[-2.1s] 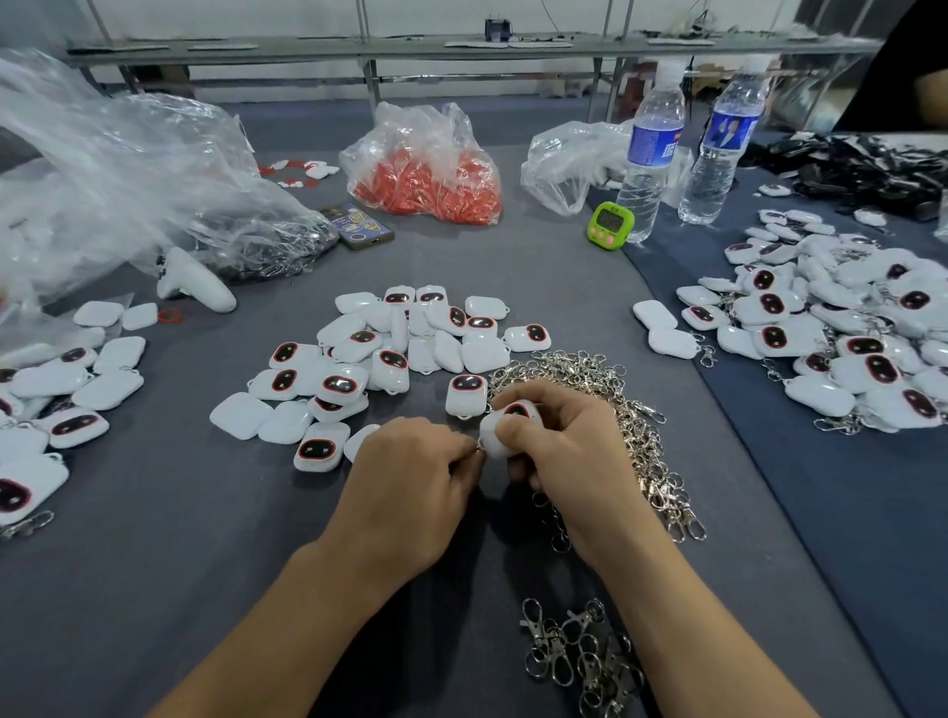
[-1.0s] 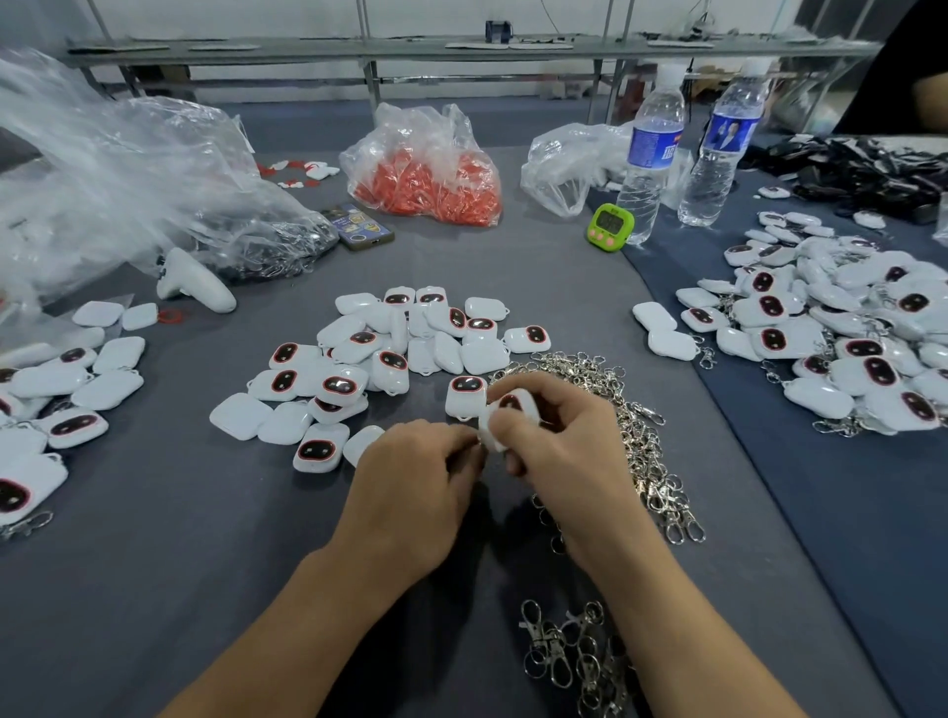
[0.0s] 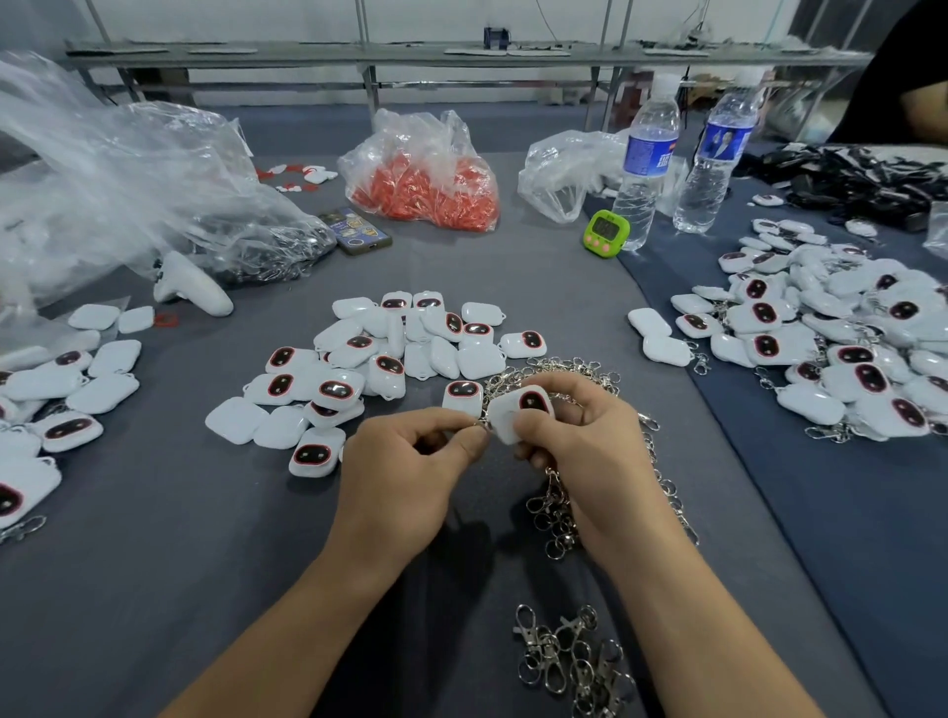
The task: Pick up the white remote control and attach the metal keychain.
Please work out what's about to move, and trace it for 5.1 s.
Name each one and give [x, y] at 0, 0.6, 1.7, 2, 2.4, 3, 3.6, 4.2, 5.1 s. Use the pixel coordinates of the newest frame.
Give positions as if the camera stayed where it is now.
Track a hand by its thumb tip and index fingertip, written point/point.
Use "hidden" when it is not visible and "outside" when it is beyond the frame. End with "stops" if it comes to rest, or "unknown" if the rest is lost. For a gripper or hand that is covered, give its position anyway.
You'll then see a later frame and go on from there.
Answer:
white remote control: [518, 413] [502, 429] [811, 392] stops
white remote control: [462, 398] [462, 398] [459, 434] [453, 427] [463, 422] [497, 397] [520, 386] [546, 420] [538, 432]
metal keychain clasp: [484, 425] [498, 481] hidden hidden hidden hidden hidden hidden hidden
metal keychain clasp: hidden hidden [515, 438] [517, 443] [478, 479] [499, 443] [473, 429] [496, 456] [485, 439]
left hand: [485, 431]/[493, 413] [475, 427]/[478, 389] [469, 456]/[468, 412] [464, 432]/[458, 396] [434, 397]/[460, 384] [500, 436]/[513, 413] [477, 430]/[482, 415] [502, 444]/[497, 426] [479, 438]/[489, 427]
right hand: [515, 426]/[516, 394] [489, 442]/[474, 408] [529, 434]/[523, 437] [519, 413]/[515, 418] [473, 442]/[472, 401] [499, 423]/[489, 407] [512, 412]/[503, 405] [497, 431]/[493, 430] [487, 437]/[485, 435]

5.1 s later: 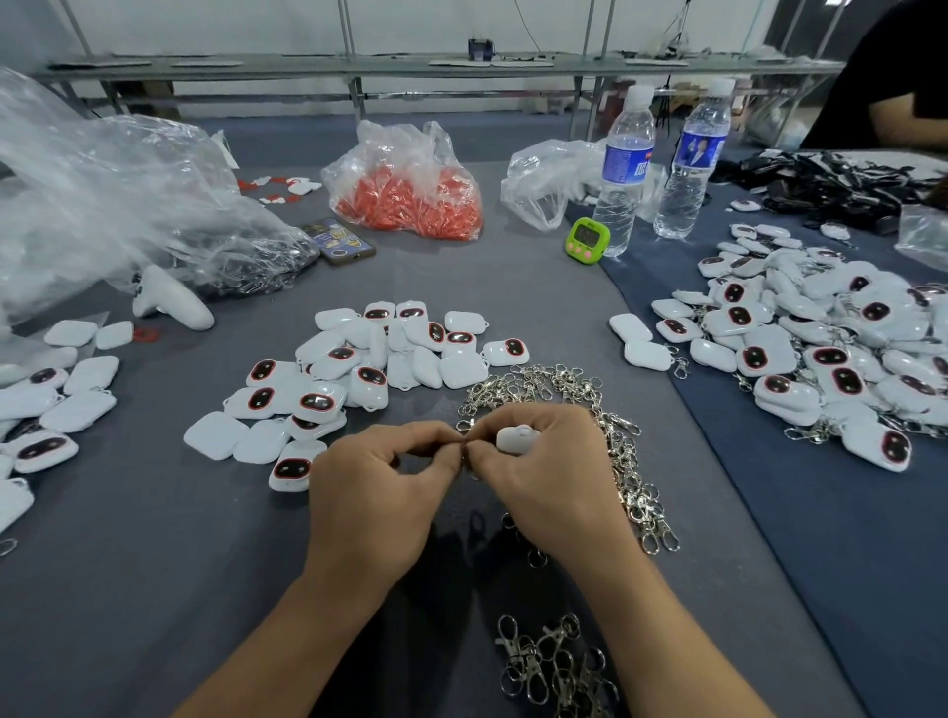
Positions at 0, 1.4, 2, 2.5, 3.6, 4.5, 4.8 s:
white remote control: [517, 440] [538, 439] [554, 449] [528, 559] [499, 463] [512, 446] [506, 443]
metal keychain clasp: [465, 449] [445, 453] [452, 482] [443, 506] [449, 480] [443, 469] [442, 466]
left hand: [460, 448]/[468, 436] [436, 447]/[441, 437] [457, 477]/[438, 479] [440, 513]/[429, 511] [441, 483]/[449, 485] [455, 480]/[445, 476] [466, 465]/[453, 470]
right hand: [467, 446]/[464, 445] [498, 457]/[492, 452] [528, 479]/[502, 476] [482, 582]/[477, 589] [459, 467]/[442, 469] [505, 483]/[473, 424] [463, 465]/[495, 428]

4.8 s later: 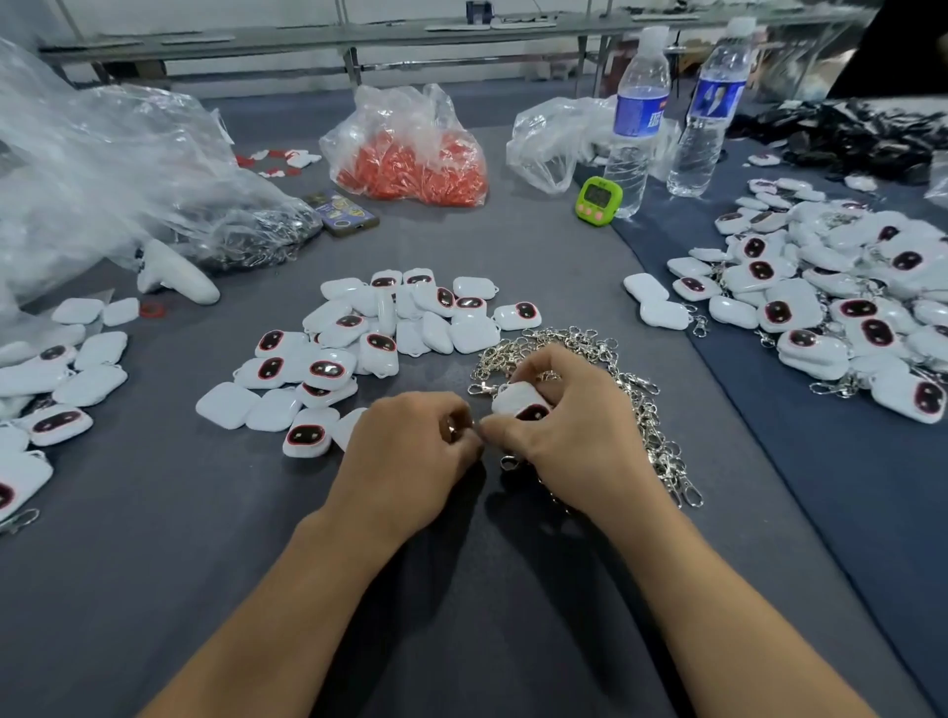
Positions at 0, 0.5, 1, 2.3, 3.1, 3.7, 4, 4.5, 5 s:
white remote control: [521, 404] [509, 411] [504, 413] [516, 397] [519, 393] [517, 390] [499, 400] [504, 393] [517, 389]
metal keychain clasp: [456, 429] [459, 431] [457, 431] [486, 419] [483, 410] [483, 405] [470, 418] [450, 440] [478, 408]
left hand: [481, 428]/[468, 433] [475, 433]/[475, 426] [477, 429]/[472, 426] [487, 411]/[498, 422] [488, 408]/[497, 434] [486, 401]/[507, 417] [469, 448]/[462, 457] [477, 432]/[467, 456] [492, 409]/[505, 420]
right hand: [478, 427]/[509, 389] [496, 415]/[500, 386] [498, 422]/[485, 395] [512, 405]/[495, 383] [514, 400]/[498, 372] [514, 393]/[498, 367] [481, 416]/[464, 382] [488, 401]/[474, 374] [511, 393]/[509, 361]

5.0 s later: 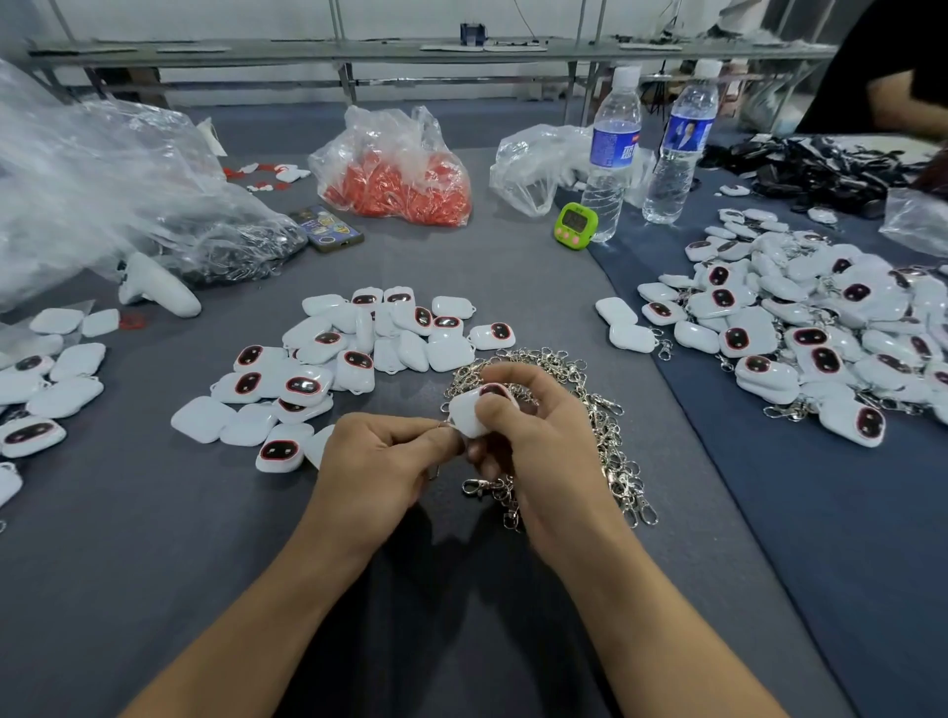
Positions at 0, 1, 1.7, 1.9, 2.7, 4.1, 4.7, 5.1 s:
white remote control: [481, 410] [665, 310] [714, 354] stops
white remote control: [318, 446] hidden [363, 447] [375, 448] [390, 423] [502, 435] [488, 440] [500, 424]
metal keychain clasp: [446, 426] [624, 263] hidden hidden hidden hidden hidden hidden
metal keychain clasp: hidden hidden [504, 406] [481, 395] [447, 427] [450, 449] [437, 437] [441, 425]
left hand: [460, 428]/[471, 439] [390, 419]/[388, 389] [380, 444]/[399, 390] [403, 456]/[421, 397] [428, 435]/[406, 353] [439, 440]/[453, 426] [434, 433]/[433, 402] [443, 436]/[450, 409]
right hand: [478, 412]/[477, 382] [609, 338]/[621, 325] [510, 401]/[500, 399] [492, 391]/[481, 389] [449, 419]/[440, 406] [459, 443]/[454, 436] [439, 441]/[442, 451] [451, 424]/[448, 431]

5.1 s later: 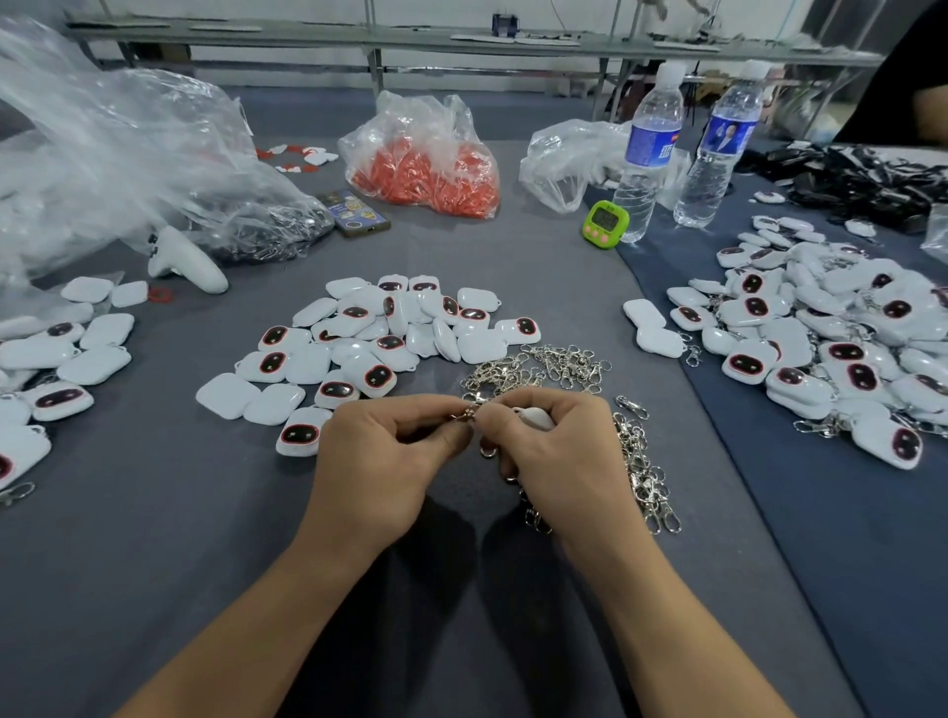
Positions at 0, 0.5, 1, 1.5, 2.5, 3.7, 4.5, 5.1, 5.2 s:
white remote control: [532, 419] [544, 416] [524, 431] [531, 426] [523, 427] [493, 440] [493, 445] [516, 427] [519, 430]
metal keychain clasp: [467, 416] [472, 414] [474, 438] [477, 430] [471, 452] [463, 458] [474, 447] [483, 438] [483, 442]
left hand: [467, 427]/[478, 401] [461, 428]/[466, 404] [466, 429]/[476, 422] [473, 442]/[484, 426] [470, 454]/[474, 445] [467, 454]/[470, 446] [466, 453]/[470, 451] [490, 441]/[487, 440] [488, 446]/[485, 444]
right hand: [477, 416]/[475, 423] [488, 410]/[487, 417] [482, 428]/[474, 430] [485, 428]/[480, 428] [473, 440]/[472, 441] [503, 427]/[477, 417] [506, 433]/[476, 429] [520, 419]/[494, 410] [522, 420]/[497, 411]

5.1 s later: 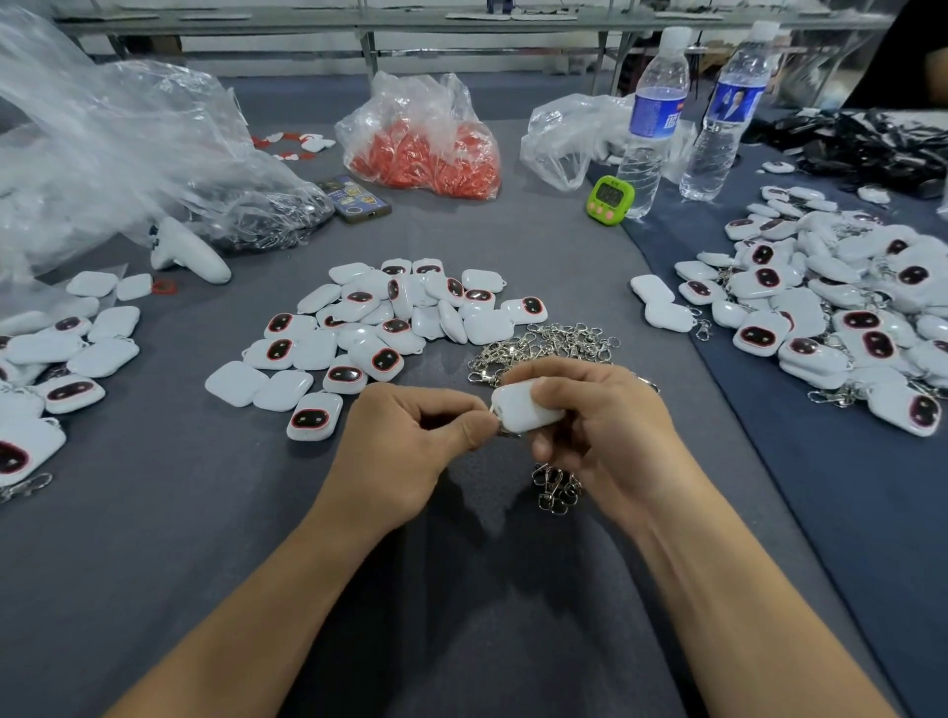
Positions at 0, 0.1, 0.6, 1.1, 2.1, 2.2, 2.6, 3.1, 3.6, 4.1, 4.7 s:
white remote control: [526, 406] [529, 409] [525, 391] [525, 389] [520, 392] [520, 394] [492, 409] [679, 278] [806, 312] stops
white remote control: [376, 357] [376, 357] [376, 357] [376, 357] [376, 357] [376, 357] [376, 357] [376, 357] [396, 364] [415, 385] [438, 386]
metal keychain clasp: [493, 416] [493, 420] [490, 402] [486, 392] [481, 415] [480, 419] [465, 418] [627, 250] hidden hidden hidden
metal keychain clasp: hidden hidden hidden hidden hidden hidden hidden hidden hidden [515, 411] [506, 394]
left hand: [500, 419]/[497, 417] [498, 424]/[495, 422] [487, 398]/[506, 417] [489, 397]/[505, 423] [489, 395]/[498, 430] [488, 403]/[492, 441] [467, 418]/[451, 449] [446, 394]/[441, 366] [414, 395]/[391, 340] [428, 383]/[422, 378] [407, 357]/[420, 394]
right hand: [529, 396]/[503, 388] [532, 398]/[506, 389] [526, 384]/[504, 369] [525, 383]/[500, 366] [516, 386]/[498, 368] [518, 387]/[501, 369] [499, 402]/[481, 392] [645, 311]/[638, 292] [524, 412]/[532, 354] [523, 414]/[515, 418] [518, 374]/[504, 381]

